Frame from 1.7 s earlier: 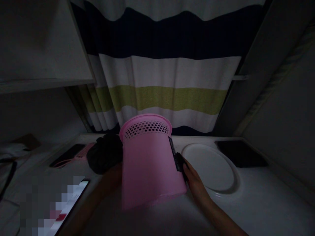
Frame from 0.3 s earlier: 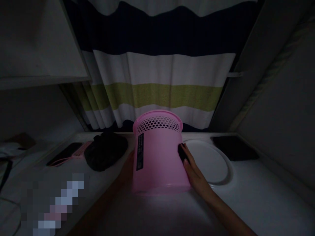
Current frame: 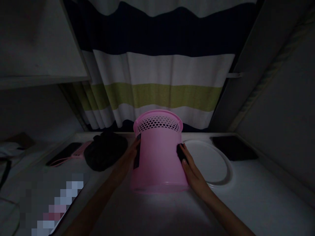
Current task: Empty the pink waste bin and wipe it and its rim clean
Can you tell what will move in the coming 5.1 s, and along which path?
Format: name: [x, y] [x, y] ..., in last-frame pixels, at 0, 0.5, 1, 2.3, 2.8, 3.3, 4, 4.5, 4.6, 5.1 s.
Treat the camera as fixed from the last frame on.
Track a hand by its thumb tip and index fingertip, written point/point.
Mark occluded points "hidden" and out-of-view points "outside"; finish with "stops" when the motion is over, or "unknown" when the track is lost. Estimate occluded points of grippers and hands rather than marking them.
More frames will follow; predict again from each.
pink waste bin: [158, 154] [153, 153] [153, 152] [153, 151] [152, 149] [147, 147] [149, 147] [153, 147] [151, 147] [149, 146]
black cloth: [180, 153] [178, 155] [180, 153] [179, 147] [177, 148] [172, 154] [173, 151] [178, 152] [177, 154] [174, 159]
left hand: [135, 151]/[137, 140] [127, 159]/[128, 146] [126, 161]/[124, 148] [121, 143]/[124, 141] [131, 148]/[135, 145] [125, 149]/[124, 142] [126, 149]/[131, 145] [126, 154]/[121, 141] [126, 150]/[125, 138] [130, 157]/[129, 142]
right hand: [183, 161]/[181, 146] [180, 158]/[179, 147] [183, 157]/[181, 147] [182, 149]/[178, 141] [178, 147]/[175, 140] [174, 152]/[172, 144] [174, 152]/[174, 143] [179, 153]/[176, 147] [178, 152]/[175, 146] [175, 159]/[174, 150]

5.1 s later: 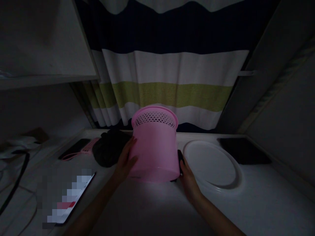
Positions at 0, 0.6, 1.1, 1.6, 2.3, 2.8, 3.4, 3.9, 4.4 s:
pink waste bin: [155, 145] [159, 146] [158, 146] [163, 145] [160, 145] [160, 145] [155, 146] [157, 144] [158, 145]
black cloth: [180, 159] [186, 157] [183, 159] [190, 160] [185, 160] [182, 158] [177, 156] [182, 157] [186, 163]
left hand: [137, 156]/[135, 140] [134, 157]/[133, 146] [137, 155]/[135, 143] [137, 161]/[130, 146] [140, 168]/[138, 152] [138, 178]/[142, 173] [143, 157]/[134, 139] unknown
right hand: [181, 159]/[180, 150] [187, 159]/[185, 150] [185, 160]/[183, 151] [192, 159]/[188, 153] [187, 162]/[185, 153] unknown

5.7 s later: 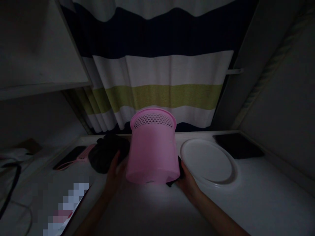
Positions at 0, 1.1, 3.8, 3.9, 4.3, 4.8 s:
pink waste bin: [153, 147] [154, 147] hidden hidden [146, 149] [143, 147]
black cloth: [180, 169] [180, 167] [172, 162] [171, 161] [172, 157] [170, 122]
right hand: [181, 160]/[173, 158] [181, 160]/[175, 155] [167, 182]/[167, 170] [167, 181]/[167, 167] [172, 169]/[174, 150] [170, 126]/[169, 117]

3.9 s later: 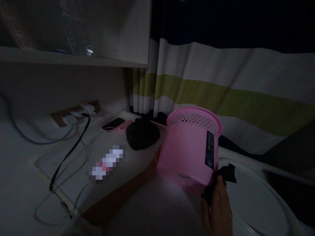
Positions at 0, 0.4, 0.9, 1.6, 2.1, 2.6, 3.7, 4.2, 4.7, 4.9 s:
pink waste bin: hidden [190, 150] [194, 149] [192, 150] [192, 150] [192, 147] [195, 146] [194, 147] [199, 150] [201, 149]
black cloth: [220, 180] [221, 175] [231, 134] [189, 105] [176, 111] [164, 115] [163, 114] [189, 107] [207, 109] [215, 111]
right hand: [204, 195]/[217, 185] [218, 188]/[227, 169] [231, 138]/[231, 127] [189, 108]/[184, 106] [173, 110]/[175, 113] [160, 117]/[163, 118] [171, 119]/[169, 117] [193, 110]/[186, 108] [211, 112]/[208, 104] [217, 116]/[214, 108]

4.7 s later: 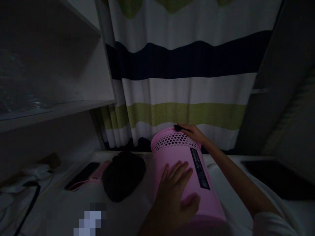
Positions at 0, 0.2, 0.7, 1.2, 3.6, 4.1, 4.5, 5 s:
pink waste bin: [183, 177] [184, 174] [188, 172] [185, 175] [175, 175] [183, 178] [175, 178] [167, 177]
black cloth: [178, 128] [184, 128] [196, 134] [196, 147] [198, 142] [191, 132] [192, 136] [192, 147]
left hand: [194, 198]/[194, 171] [193, 197]/[194, 171] [192, 196]/[195, 170] [178, 195]/[181, 171] unknown
right hand: [182, 130]/[177, 124] [187, 132]/[183, 125] [196, 137]/[195, 131] [194, 149]/[191, 145] [196, 145]/[193, 142] [192, 136]/[190, 130] [194, 140]/[191, 132] [191, 150]/[188, 145]

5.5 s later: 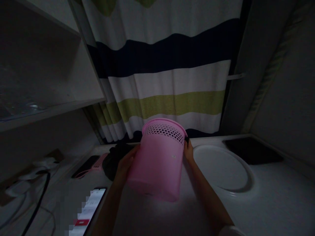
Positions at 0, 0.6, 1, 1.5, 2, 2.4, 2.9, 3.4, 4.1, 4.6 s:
pink waste bin: [159, 161] [171, 171] [177, 178] [168, 164] [167, 159] [164, 153] [163, 150] [161, 145] [159, 145] [159, 143]
black cloth: [187, 140] [192, 137] [197, 140] [210, 147] [202, 154] [194, 149] [189, 144] [180, 136] [178, 158] [167, 167]
left hand: [133, 156]/[138, 147] [156, 177]/[159, 156] [159, 166]/[159, 148] [146, 153]/[142, 141] [144, 151]/[141, 138] [142, 148]/[140, 137] [144, 146]/[141, 136] [141, 141]/[140, 131] [139, 138]/[140, 130] [138, 138]/[139, 130]
right hand: [185, 141]/[183, 139] [191, 139]/[189, 138] unknown

